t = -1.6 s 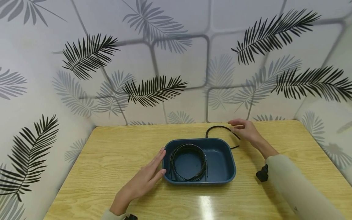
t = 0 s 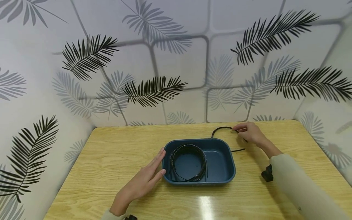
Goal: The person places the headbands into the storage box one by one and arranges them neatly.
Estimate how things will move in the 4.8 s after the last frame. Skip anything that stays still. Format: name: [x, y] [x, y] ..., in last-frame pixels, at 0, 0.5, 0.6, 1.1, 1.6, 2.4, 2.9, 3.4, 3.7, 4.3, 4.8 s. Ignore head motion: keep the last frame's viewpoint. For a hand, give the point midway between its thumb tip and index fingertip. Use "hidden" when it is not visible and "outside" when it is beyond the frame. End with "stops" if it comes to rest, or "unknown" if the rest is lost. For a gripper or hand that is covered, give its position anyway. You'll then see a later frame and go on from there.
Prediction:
black toothed headband: [220, 128] [222, 126] [222, 125] [223, 124] [224, 119] [223, 113] [221, 113] [215, 115] [212, 115] [199, 120] [192, 126]
right hand: [232, 130] [235, 130] [236, 130] [238, 129] [241, 126] [243, 123] [240, 124] [235, 126] [233, 127] [221, 130] [214, 136]

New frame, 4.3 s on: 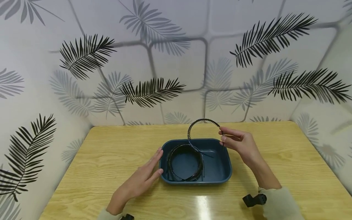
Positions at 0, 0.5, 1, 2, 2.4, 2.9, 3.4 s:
black toothed headband: [197, 121] [190, 127] [185, 132] [179, 139] [178, 143] [178, 145] [178, 146]
right hand: [219, 131] [211, 137] [207, 140] [200, 146] [198, 149] [197, 150] [197, 154]

